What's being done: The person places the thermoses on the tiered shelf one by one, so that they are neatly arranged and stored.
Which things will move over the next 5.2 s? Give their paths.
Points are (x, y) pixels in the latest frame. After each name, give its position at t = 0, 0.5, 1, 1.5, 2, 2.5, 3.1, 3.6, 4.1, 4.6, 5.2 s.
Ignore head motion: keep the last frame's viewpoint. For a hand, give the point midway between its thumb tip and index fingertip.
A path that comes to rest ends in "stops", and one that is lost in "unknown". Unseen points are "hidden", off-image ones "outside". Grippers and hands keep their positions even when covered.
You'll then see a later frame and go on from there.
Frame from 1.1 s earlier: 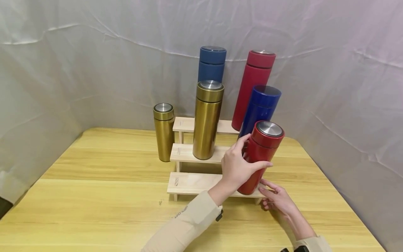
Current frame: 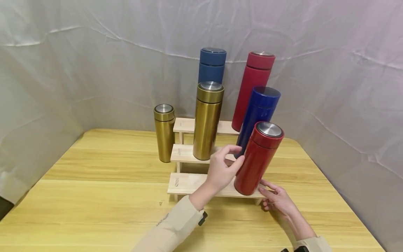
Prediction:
left hand: (244, 154) (228, 158) (216, 160) (201, 160) (186, 151) (173, 143) (164, 133) (159, 128) (162, 129) (165, 130) (165, 131)

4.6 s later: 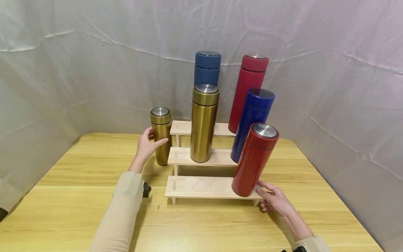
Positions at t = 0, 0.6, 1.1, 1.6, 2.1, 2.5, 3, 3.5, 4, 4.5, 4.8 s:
gold thermos: (162, 137) (161, 137) (160, 138) (159, 137) (156, 137) (152, 139) (150, 141) (153, 144) (162, 147) (178, 151) (185, 153)
left hand: (162, 133) (162, 134) (161, 134) (159, 132) (156, 131) (153, 133) (150, 135) (153, 138) (162, 141) (179, 146) (187, 148)

